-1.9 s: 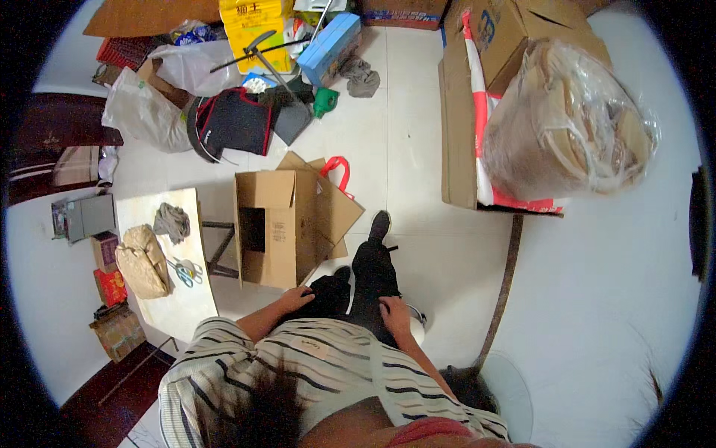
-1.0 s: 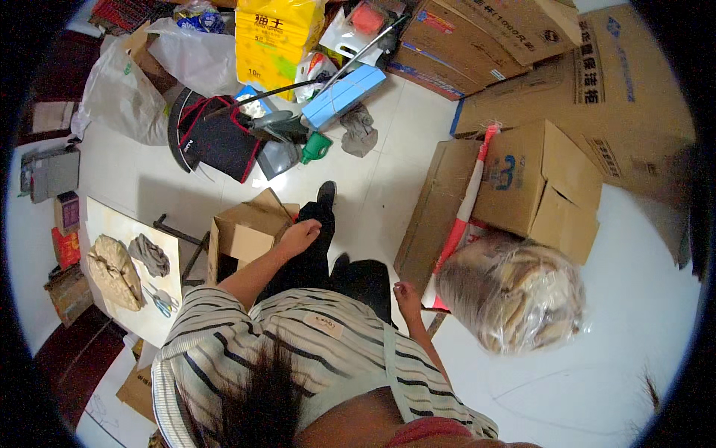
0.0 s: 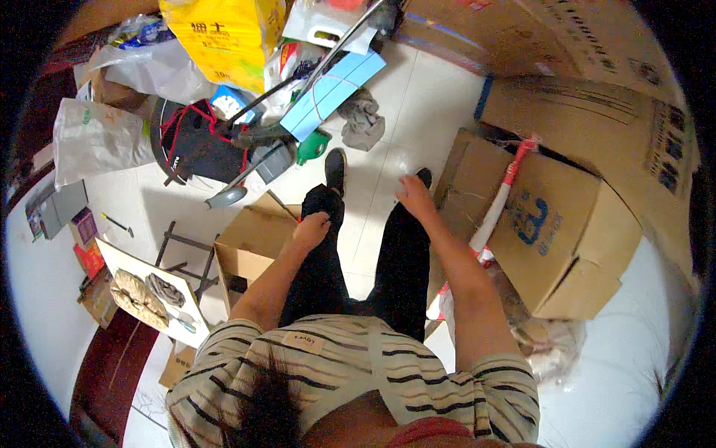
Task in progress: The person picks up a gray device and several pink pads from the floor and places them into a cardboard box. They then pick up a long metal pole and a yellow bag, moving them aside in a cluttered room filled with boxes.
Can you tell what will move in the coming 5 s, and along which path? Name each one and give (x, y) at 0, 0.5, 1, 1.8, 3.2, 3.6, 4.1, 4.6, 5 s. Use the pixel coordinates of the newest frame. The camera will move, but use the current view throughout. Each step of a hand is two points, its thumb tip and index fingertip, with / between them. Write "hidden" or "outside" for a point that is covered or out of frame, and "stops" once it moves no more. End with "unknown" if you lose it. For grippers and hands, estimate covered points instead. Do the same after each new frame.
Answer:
gray rag: (361, 120) (361, 120) (375, 114) (384, 118) (388, 121) (446, 112) (448, 134) (414, 128) (383, 146)
left hand: (328, 223)/(327, 218) (390, 194)/(389, 186) (406, 194)/(406, 185) (417, 198)/(417, 190) (414, 184)/(411, 181) (417, 190)/(414, 187) (414, 196)/(413, 188) (406, 197)/(405, 188) (404, 178)/(401, 172)
right hand: (397, 191)/(402, 178) (366, 132)/(363, 111) (387, 121)/(388, 105) (393, 124)/(389, 116) (396, 129)/(395, 117) (435, 138)/(437, 126) (443, 147)/(449, 138) (420, 148)/(426, 136) (384, 166)/(391, 149)

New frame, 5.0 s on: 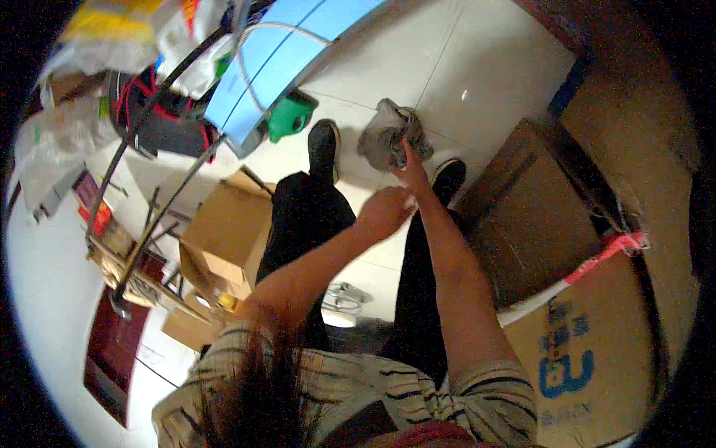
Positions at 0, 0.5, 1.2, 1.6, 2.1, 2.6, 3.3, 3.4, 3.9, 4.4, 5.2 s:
gray rag: (393, 134) (375, 147) stops
green broom with metal handle: (235, 34) (235, 34) (235, 34) (235, 34) (235, 23) (144, 172) (158, 302) (163, 301) (214, 255) (226, 260) (224, 241)
long dark metal pole: (151, 101) (151, 101) (151, 101) (151, 101) (151, 101) (151, 101) (151, 101) (151, 101) (151, 101) (169, 123) hidden
left hand: (410, 208)/(409, 194) (334, 276)/(337, 263) (266, 343)/(262, 328) (307, 366)/(302, 348) (154, 329)/(121, 316) (146, 293)/(139, 284) (195, 329)/(192, 321) (196, 339)/(161, 324) (164, 309)/(170, 304) (173, 309)/(175, 309) (178, 296)/(180, 296)
right hand: (392, 162)/(405, 138) (468, 264)/(474, 245) (548, 175)/(569, 96) unknown

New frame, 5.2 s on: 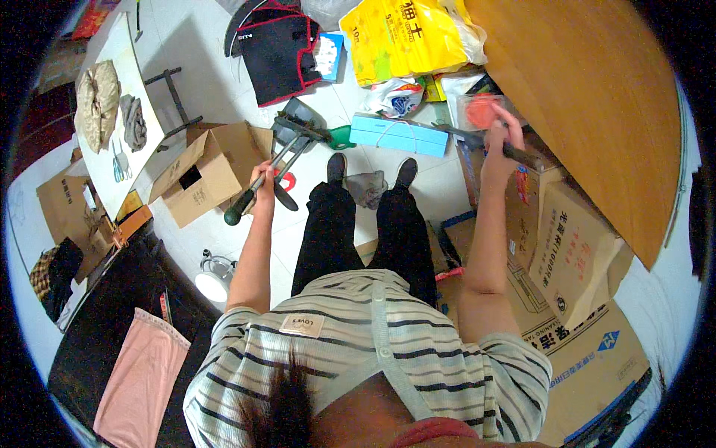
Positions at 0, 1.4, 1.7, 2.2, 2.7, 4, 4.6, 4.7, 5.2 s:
green broom with metal handle: (274, 164) (265, 149) (269, 144) (263, 140) (258, 135) (272, 128) (275, 142) (274, 146) (275, 152)
long dark metal pole: (487, 143) (517, 260) (508, 269) (501, 282) (506, 263) (475, 225) stops
left hand: (271, 167)/(270, 168) (260, 155)/(257, 153) (263, 153)/(261, 153) (260, 150)/(257, 148) (254, 143)/(251, 140) (262, 138)/(261, 137) (272, 150)/(270, 146) (272, 152)/(272, 147) (276, 161)/(272, 153)
right hand: (497, 122)/(494, 108) (564, 291)/(568, 284) (552, 297)/(554, 293) (542, 321)/(544, 319) (540, 298)/(534, 296) (477, 270)/(481, 267) (417, 266)/(421, 258) (418, 265)/(422, 258) (434, 246)/(435, 238)

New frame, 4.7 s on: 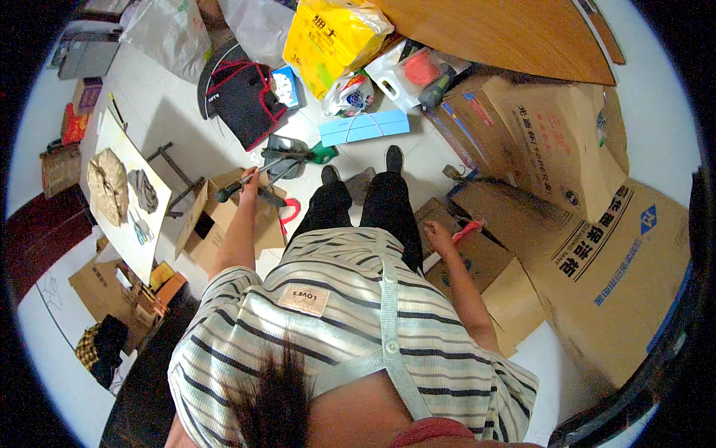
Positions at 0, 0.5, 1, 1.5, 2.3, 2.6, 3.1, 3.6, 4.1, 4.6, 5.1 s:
green broom with metal handle: (264, 170) (264, 172) (264, 176) (261, 177) (252, 171) (255, 173) (260, 168) (266, 160) (265, 159) stops
clear plastic container with pink pads: (421, 68) (421, 68) (421, 68) (424, 71) (416, 114) (447, 149) (636, 174) (618, 174) (601, 191) (507, 298) (502, 323)
left hand: (258, 169)/(258, 167) (261, 173)/(258, 170) (253, 179)/(254, 180) (251, 180)/(247, 179) (246, 175)/(240, 175) (244, 173)/(243, 173) (245, 177)/(246, 177) (243, 164)/(242, 162) (253, 162)/(253, 159) (242, 139)/(243, 139) (249, 154)/(247, 154)
right hand: (425, 230)/(427, 223) (430, 205)/(430, 198) (424, 111)/(426, 114) (419, 80)/(421, 87) (428, 129)/(427, 127) (456, 172)/(459, 161) (640, 201)/(637, 195) (626, 208)/(619, 195) (604, 212)/(599, 203) (497, 321)/(497, 313) (476, 272)/(481, 270)

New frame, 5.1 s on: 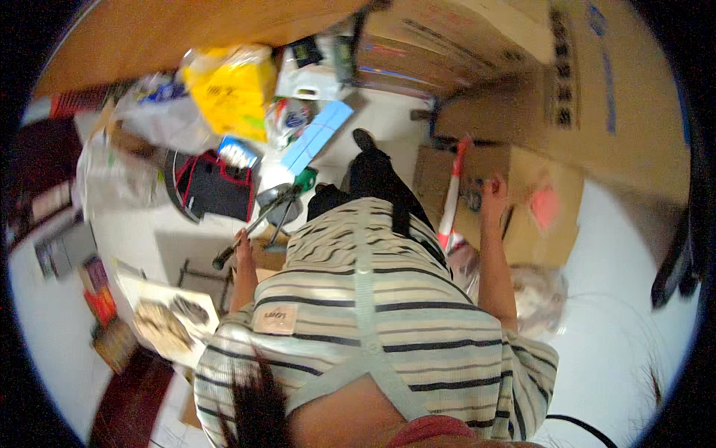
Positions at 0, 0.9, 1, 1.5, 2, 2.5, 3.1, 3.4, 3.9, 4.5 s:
green broom with metal handle: (255, 224) (257, 234) (256, 230) (256, 239) (237, 206) (243, 134) (269, 185) hidden hidden hidden
gray and black plastic device with green label: (342, 56) (345, 57) (350, 57) (311, 56) (317, 68) (383, 114) (345, 183) (364, 232) (412, 246) (488, 287)
left hand: (243, 232)/(244, 232) (244, 242)/(245, 242) (242, 237)/(245, 237) (241, 246)/(243, 242) (225, 201)/(228, 201) (237, 112)/(230, 112) (316, 159)/(335, 158) (334, 192)/(349, 186) (408, 236)/(410, 220) (483, 268)/(475, 250)
right hand: (488, 181)/(492, 176) (348, 72)/(357, 64) (349, 68)/(356, 62) (314, 52)/(318, 51) (323, 71)/(333, 64) (396, 140)/(409, 128) (363, 210)/(371, 189) (373, 246)/(385, 229) (421, 290)/(447, 269) (470, 302)/(478, 278)

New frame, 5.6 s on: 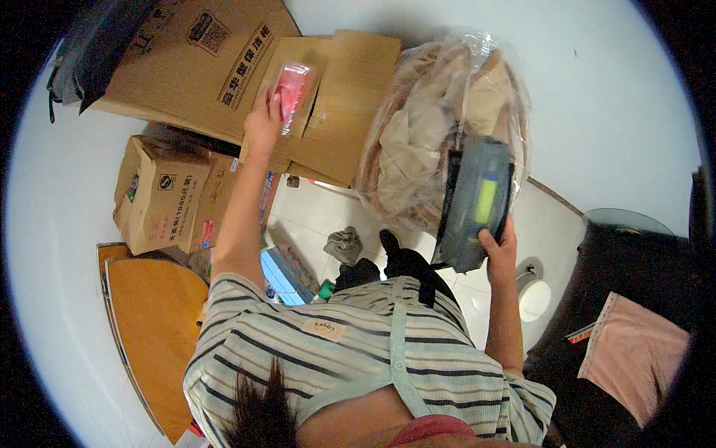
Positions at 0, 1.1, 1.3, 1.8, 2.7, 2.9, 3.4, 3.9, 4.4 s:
clear plastic container with pink pads: (291, 95) (457, 162) stops
gray and black plastic device with green label: (475, 204) (536, 174) (544, 181) (500, 164) (498, 165) (476, 138) (360, 101) (375, 112) (366, 107)
cardboard box with blue 3 logo: (324, 103) (324, 103) (319, 106) (321, 110) (317, 110) (317, 119) (346, 120) (362, 119) (317, 126)
left hand: (277, 98)/(268, 92) (311, 153)/(313, 141) (304, 147)/(308, 136) (285, 139)/(288, 121) (303, 103)/(304, 102) (349, 123)/(363, 118) (381, 147)/(381, 133) (343, 117)/(333, 111) (301, 139)/(289, 135)
right hand: (483, 229)/(492, 206) (543, 205)/(556, 182) (551, 218)/(564, 192) (518, 208)/(534, 162) (513, 208)/(532, 165) (495, 177)/(512, 132) (346, 88)/(356, 87) (364, 95)/(370, 97) (358, 92)/(362, 87)

